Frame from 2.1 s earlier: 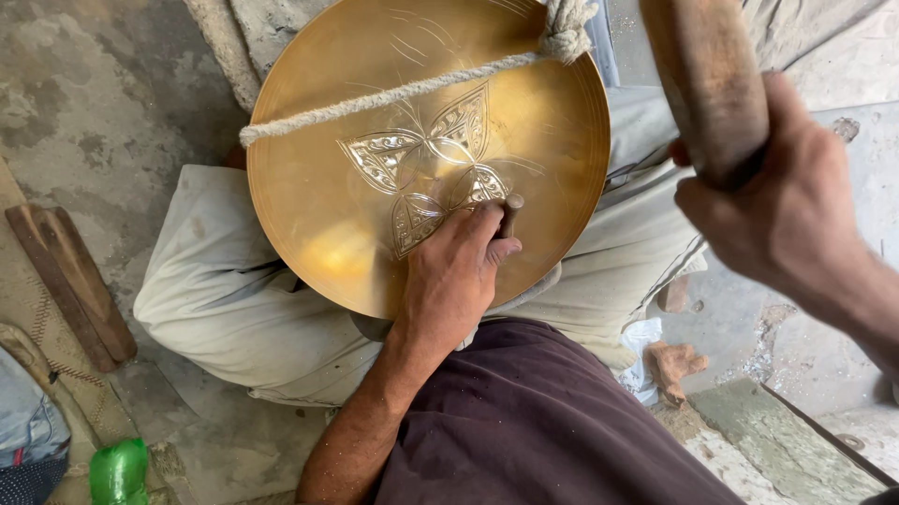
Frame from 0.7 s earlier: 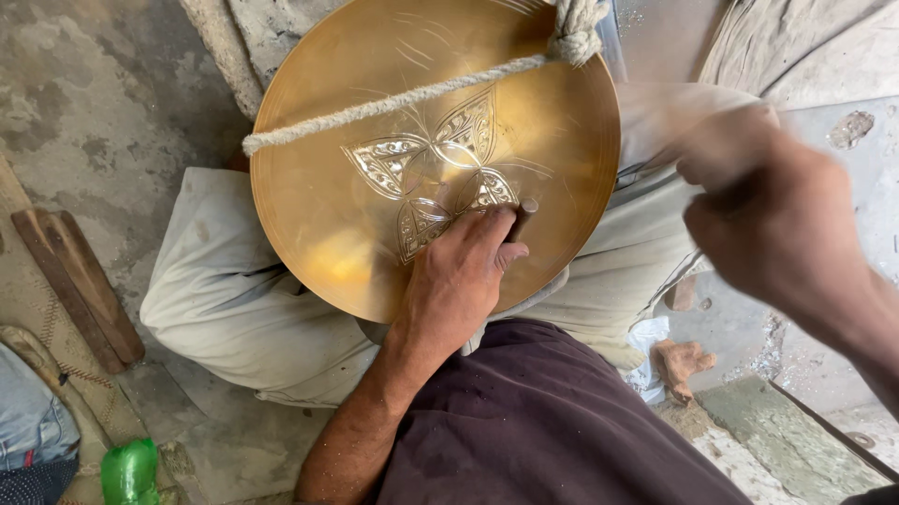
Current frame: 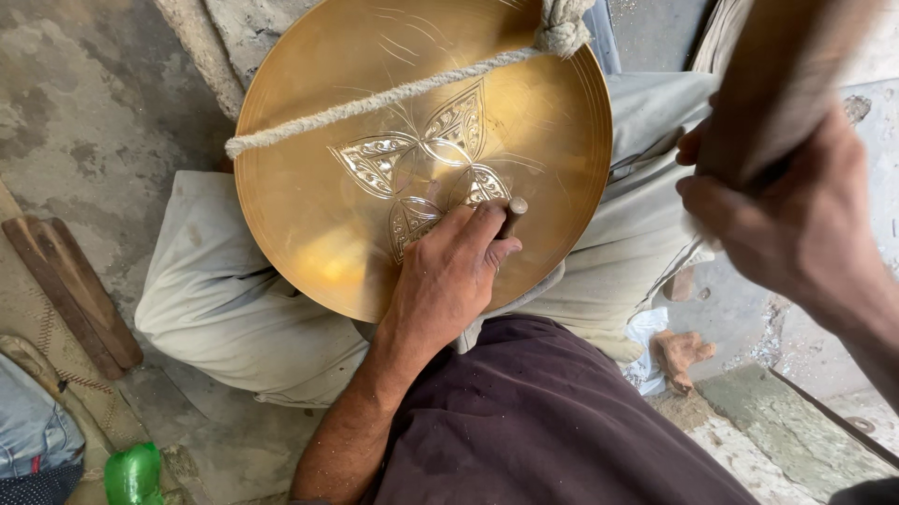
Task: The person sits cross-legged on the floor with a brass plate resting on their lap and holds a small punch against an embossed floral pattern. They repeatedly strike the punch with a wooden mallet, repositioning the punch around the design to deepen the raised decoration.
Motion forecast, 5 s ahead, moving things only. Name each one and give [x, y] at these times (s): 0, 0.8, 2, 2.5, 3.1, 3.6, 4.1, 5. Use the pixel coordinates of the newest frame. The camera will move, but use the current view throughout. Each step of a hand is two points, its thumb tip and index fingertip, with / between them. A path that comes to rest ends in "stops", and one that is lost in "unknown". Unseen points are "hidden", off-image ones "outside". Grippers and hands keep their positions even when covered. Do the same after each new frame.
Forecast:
wooden mallet stick: [773, 91] [719, 161] [733, 182] [689, 181] [675, 105] [710, 73] [709, 96] [675, 127]
small metal punch: [513, 217] [520, 216] [518, 210] [457, 207] [500, 193] [502, 187] [506, 197] [505, 197]
left hand: [519, 246]/[507, 214] [523, 244]/[519, 204] [519, 236]/[517, 200] [492, 226]/[470, 209] [514, 223]/[491, 203] [519, 224]/[496, 201] [523, 235]/[501, 210] [520, 235]/[498, 211]
right hand: [703, 172]/[707, 133] [712, 160]/[703, 131] [723, 172]/[709, 132] [644, 220]/[689, 172] [680, 170]/[693, 95] [700, 155]/[710, 86] [707, 170]/[707, 99] [700, 173]/[706, 103]

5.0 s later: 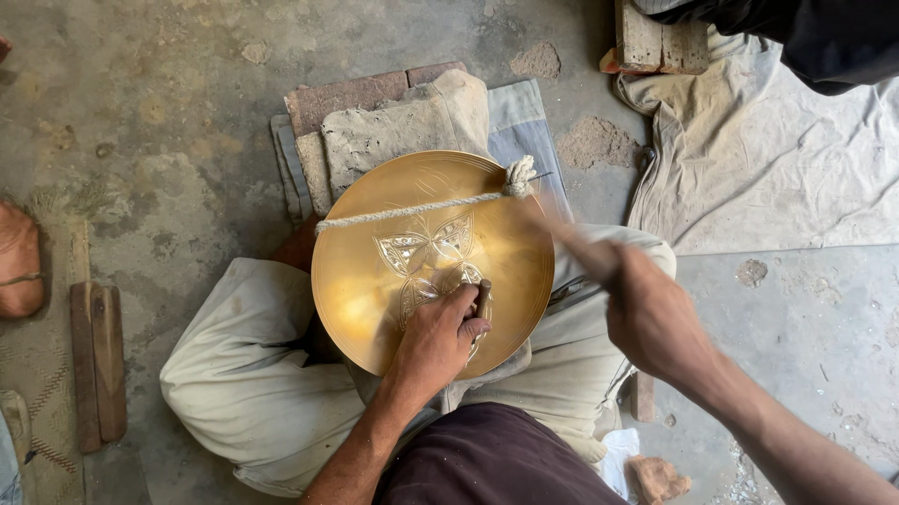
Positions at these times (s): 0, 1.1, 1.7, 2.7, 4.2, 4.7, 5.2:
wooden mallet stick: [597, 261] [614, 240] [622, 281] [620, 286] [612, 266] [607, 267] [599, 264]
right hand: [617, 292]/[615, 248] [605, 283]/[615, 252] [613, 279]/[593, 253] [617, 283]/[594, 257] [610, 274]/[590, 247] [606, 276]/[591, 249] [602, 269]/[588, 249]

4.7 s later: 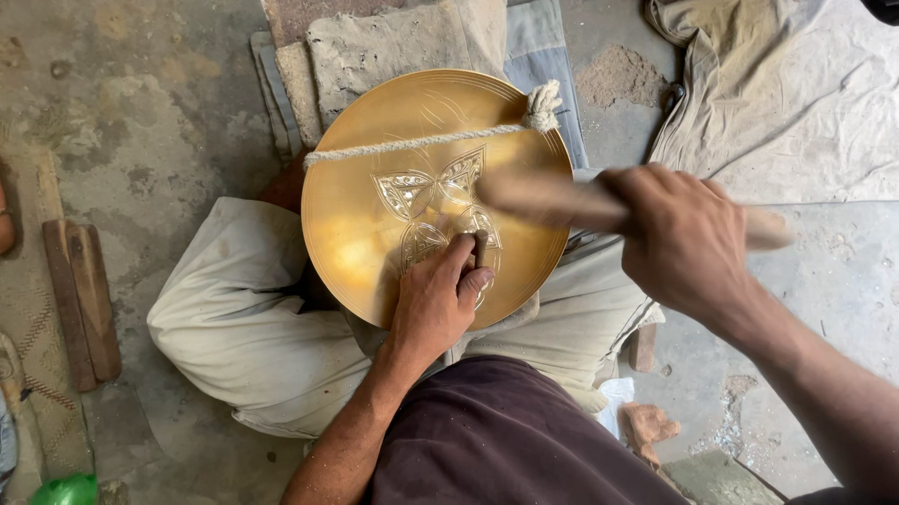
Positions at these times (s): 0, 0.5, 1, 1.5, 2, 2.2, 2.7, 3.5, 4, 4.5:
wooden mallet stick: [632, 210] [624, 206] [626, 209] [629, 226] [622, 232] [638, 254] [637, 269] [656, 296] stops
small metal punch: [480, 248] [482, 249] [483, 250] [485, 250] [486, 251] [485, 257] [466, 257] [359, 362] [394, 370] [478, 254]
left hand: [493, 272]/[475, 254] [491, 273]/[475, 256] [494, 274]/[478, 256] [496, 276]/[479, 258] [496, 281]/[481, 262] [496, 280]/[480, 259] [473, 279]/[461, 264] [392, 374]/[371, 354] [424, 383]/[406, 364] [495, 276]/[479, 258]
right hand: [630, 220]/[615, 189] [627, 212]/[612, 189] [630, 217]/[617, 191] [630, 230]/[619, 204] [638, 242]/[623, 212] [643, 258]/[629, 231] [645, 277]/[627, 236] [629, 291]/[642, 283] stops

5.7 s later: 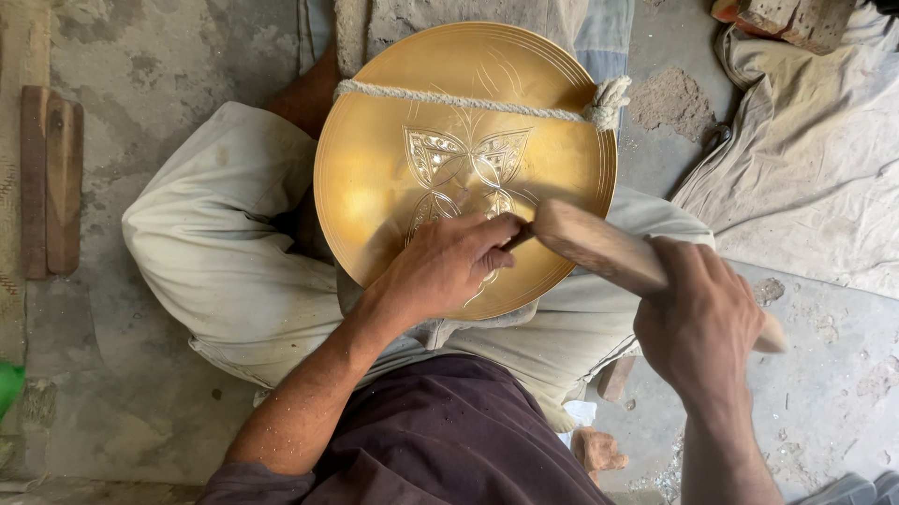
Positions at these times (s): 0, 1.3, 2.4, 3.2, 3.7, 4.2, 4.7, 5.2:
wooden mallet stick: [653, 275] [675, 226] [681, 240] [692, 260] [650, 245] [656, 244] [695, 264] [674, 273]
small metal punch: [517, 238] [472, 233] [471, 240] stops
left hand: [516, 262]/[515, 235] [488, 252]/[473, 235] [487, 255]/[468, 242] [486, 257]/[472, 238] [487, 257]/[475, 236] [484, 258]/[475, 233] stops
right hand: [663, 286]/[665, 243] [664, 218]/[654, 178] [662, 227]/[644, 182] [664, 245]/[636, 195] [666, 240]/[647, 202] [672, 248]/[650, 210] [662, 250]/[650, 211] [669, 257]/[649, 227]

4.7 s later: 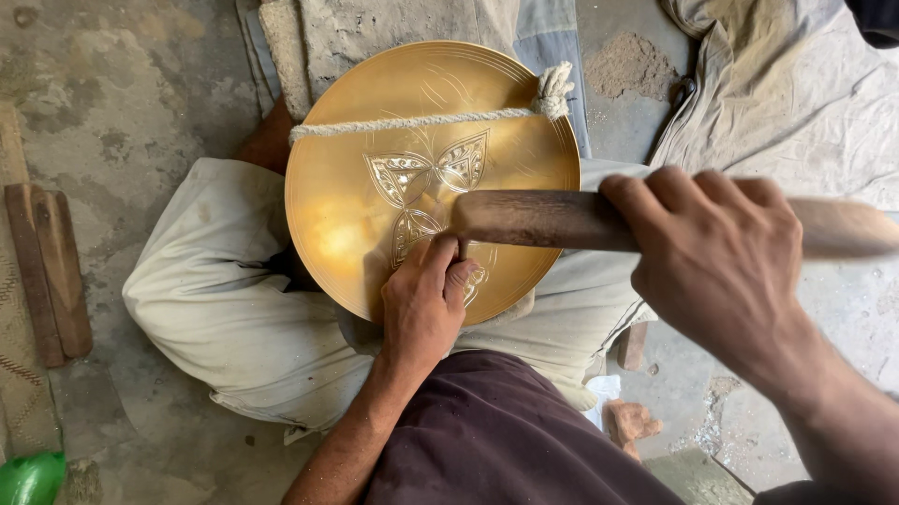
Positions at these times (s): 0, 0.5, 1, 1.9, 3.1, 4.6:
wooden mallet stick: [674, 223] [658, 235] [627, 226] [608, 214] [613, 223] [633, 189]
right hand: [641, 216]/[621, 180] [649, 221]/[624, 196] [635, 222]/[608, 197] [610, 220]/[597, 194] [615, 220]/[597, 193] [608, 234]/[604, 208]

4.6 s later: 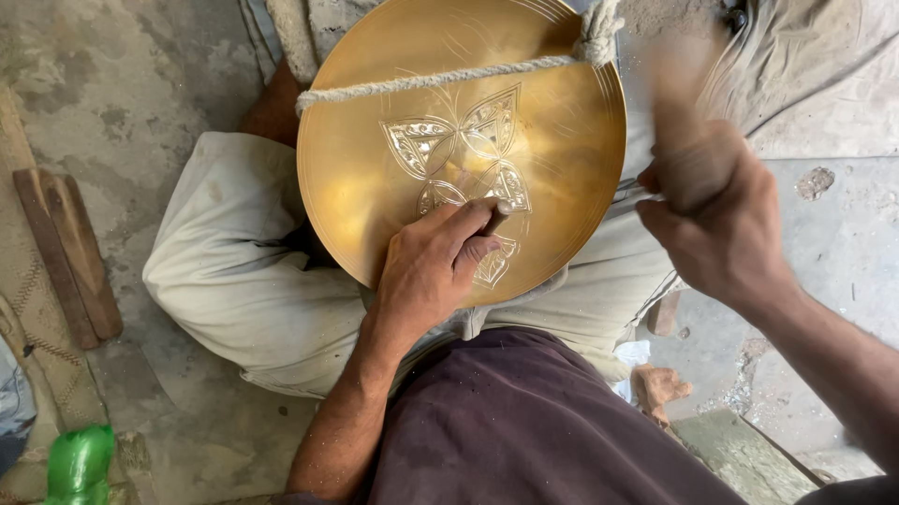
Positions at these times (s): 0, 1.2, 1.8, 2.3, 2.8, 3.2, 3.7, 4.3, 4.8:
wooden mallet stick: [688, 140] [686, 195] [692, 210] [732, 119] [680, 194] [689, 98] [722, 62] [683, 114] [694, 113]
small metal punch: [496, 217] [490, 223] [492, 218] [494, 212] [495, 212] [491, 208] [498, 201] stops
left hand: [502, 240]/[494, 212] [501, 237]/[493, 205] [501, 233]/[494, 203] [499, 232]/[496, 202] [497, 229]/[493, 205] [510, 223]/[494, 207] [512, 219]/[497, 201] stops
right hand: [656, 192]/[653, 164] [675, 178]/[675, 166] [671, 188]/[672, 174] [675, 186]/[682, 163] [685, 184]/[678, 170] [704, 148]/[723, 104] [694, 115]/[669, 86] [680, 119]/[663, 90] [692, 110]/[677, 93]

